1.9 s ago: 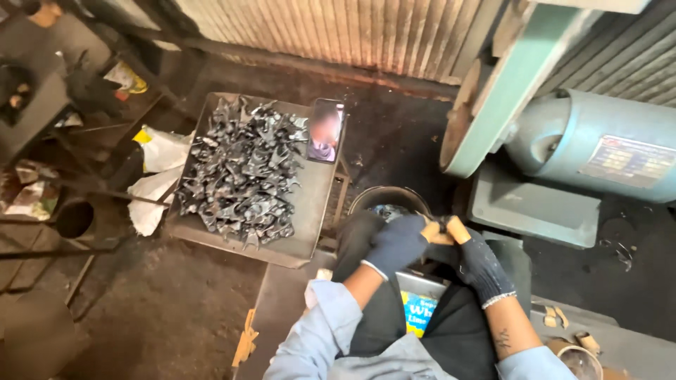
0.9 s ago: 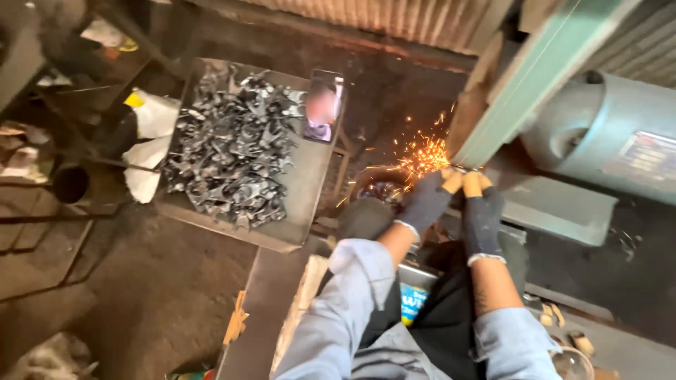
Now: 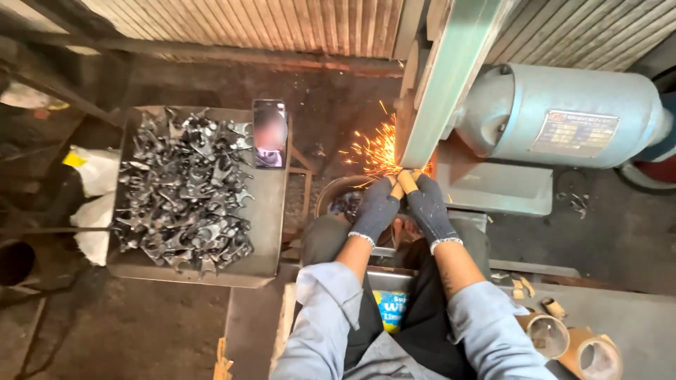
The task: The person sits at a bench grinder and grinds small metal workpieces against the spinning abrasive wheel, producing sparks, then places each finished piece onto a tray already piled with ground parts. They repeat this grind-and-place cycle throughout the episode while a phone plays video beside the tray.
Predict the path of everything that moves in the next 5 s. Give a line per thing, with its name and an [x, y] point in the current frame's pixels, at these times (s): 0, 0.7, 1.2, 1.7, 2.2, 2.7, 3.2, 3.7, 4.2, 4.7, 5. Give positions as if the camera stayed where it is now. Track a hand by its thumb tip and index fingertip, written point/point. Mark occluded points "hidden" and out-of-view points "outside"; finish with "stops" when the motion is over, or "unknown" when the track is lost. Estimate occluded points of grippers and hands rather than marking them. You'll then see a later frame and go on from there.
small forked metal workpiece: [405, 172] [411, 180] [416, 172] [411, 205] [404, 177] [406, 210] [410, 180] [410, 194] [401, 176] [423, 167] [298, 168]
left hand: [401, 187]/[397, 185] [408, 188]/[407, 181] [417, 177]/[415, 177] [408, 231]/[410, 200] [408, 179]/[416, 179] [420, 236]/[409, 195] [412, 178]/[420, 183] [417, 227]/[419, 198] [400, 196]/[405, 195] [433, 174]/[441, 173] [306, 178]/[306, 166]
right hand: [404, 174]/[400, 183] [419, 182]/[413, 175] [425, 177]/[415, 173] [411, 225]/[417, 211] [401, 190]/[396, 190] [417, 218]/[403, 206] [399, 197]/[402, 203] [411, 201]/[399, 198] [417, 185]/[418, 176] [431, 154]/[428, 164] [423, 195]/[420, 191]

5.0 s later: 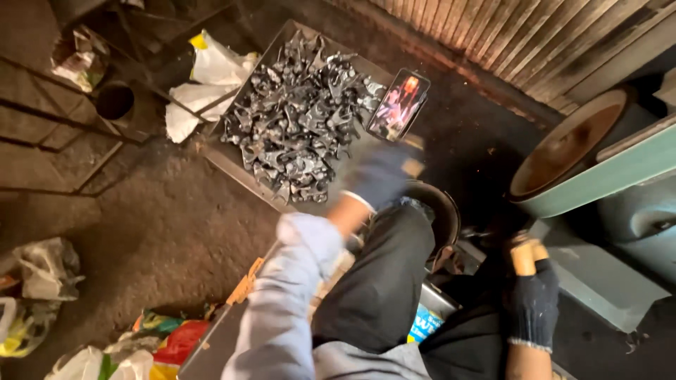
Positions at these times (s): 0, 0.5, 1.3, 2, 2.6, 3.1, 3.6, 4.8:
small forked metal workpiece: hidden hidden [500, 225] [518, 221] [504, 241] [502, 215] [515, 219] [498, 237]
left hand: [414, 167]/[420, 155] [343, 107]/[343, 104] [498, 232]/[482, 227] [515, 229]/[510, 226] [495, 255]/[493, 238] [488, 231]/[486, 227] [513, 229]/[509, 218] [488, 261]/[503, 235]
right hand: [519, 245]/[515, 239] [430, 264]/[442, 248] [501, 234]/[489, 226] [532, 229]/[520, 223] [511, 243]/[526, 231] [506, 220]/[499, 224] [524, 228]/[509, 218] [492, 255]/[500, 252]

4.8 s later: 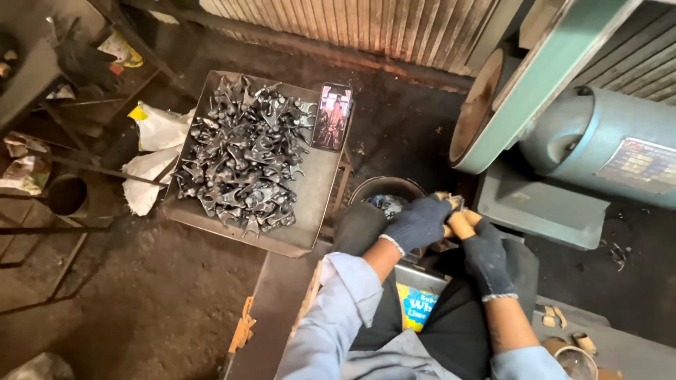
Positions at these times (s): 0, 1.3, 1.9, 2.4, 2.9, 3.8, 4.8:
small forked metal workpiece: [454, 204] [468, 215] [468, 200] [449, 184] [481, 182] hidden hidden
small forked metal workpiece: hidden hidden hidden hidden hidden [319, 154] [452, 181]
left hand: [453, 228]/[458, 201] [468, 240]/[476, 220] [464, 218]/[475, 195] [448, 200]/[445, 198] [482, 194]/[475, 208] [323, 171]/[323, 162] [454, 185]/[445, 190]
right hand: [454, 221]/[461, 216] [475, 229]/[462, 210] [456, 217]/[461, 195] [456, 185]/[448, 182] [490, 180]/[482, 181] [402, 249]/[409, 225] [455, 181]/[444, 182]

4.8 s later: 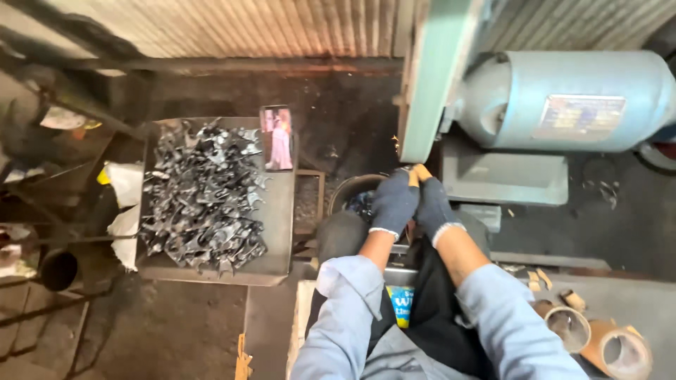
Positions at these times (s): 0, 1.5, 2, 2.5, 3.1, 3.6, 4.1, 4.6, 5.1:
small forked metal workpiece: [411, 169] [407, 167] [412, 169] [408, 167] [428, 177] [424, 176] [425, 196] [426, 207] [417, 172]
left hand: [413, 173]/[407, 178] [405, 183]/[400, 180] [408, 180]/[400, 174] [402, 186]/[403, 174] [428, 191]/[427, 184] [428, 186]/[437, 177] [420, 222]/[422, 190] [433, 229]/[428, 197] [414, 177]/[416, 181]
right hand: [413, 168]/[404, 171] [406, 168]/[402, 174] [422, 170]/[408, 167] [413, 169]/[406, 171] [431, 186]/[428, 177] [417, 198]/[414, 175] [414, 212]/[418, 180] [427, 234]/[420, 209] [411, 183]/[413, 174]

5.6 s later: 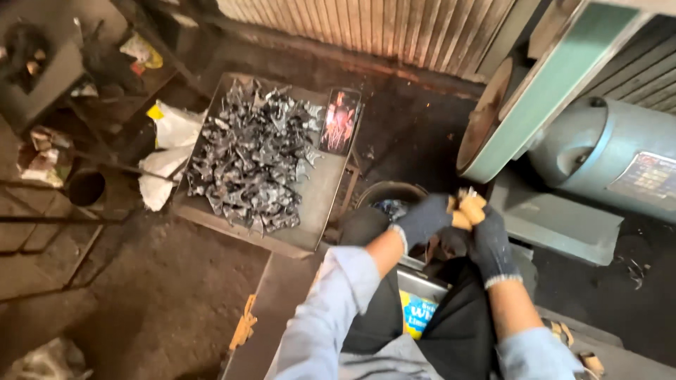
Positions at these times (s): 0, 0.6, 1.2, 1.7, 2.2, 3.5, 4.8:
small forked metal workpiece: [466, 195] [489, 189] [304, 132] hidden hidden hidden hidden
small forked metal workpiece: hidden hidden hidden hidden [426, 220] [478, 188] [464, 189]
left hand: [462, 222]/[465, 214] [487, 205]/[488, 213] [308, 146]/[309, 141] [290, 142]/[291, 141] [422, 230]/[416, 214] [473, 190]/[479, 191] [458, 197]/[451, 192]
right hand: [467, 202]/[458, 197] [480, 205]/[487, 191] [434, 226]/[436, 216] [411, 256]/[420, 234] [441, 226]/[433, 214] [484, 194]/[474, 195] [475, 191]/[463, 185]

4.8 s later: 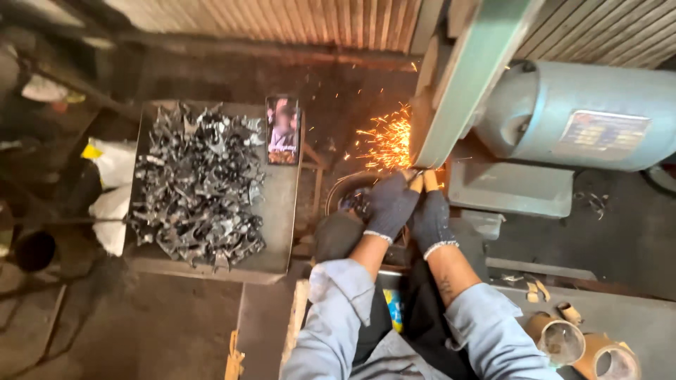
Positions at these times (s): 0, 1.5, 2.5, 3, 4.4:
small forked metal workpiece: [420, 171] [431, 205] [426, 218] [424, 179] [441, 165]
left hand: [416, 180]/[409, 176] [427, 224]/[434, 188] [436, 243]/[430, 206] [425, 190]/[430, 185] [443, 177]/[451, 179]
right hand: [430, 171]/[419, 167] [430, 216]/[425, 202] [426, 229]/[414, 214] [418, 195]/[415, 180] [457, 166]/[447, 166]

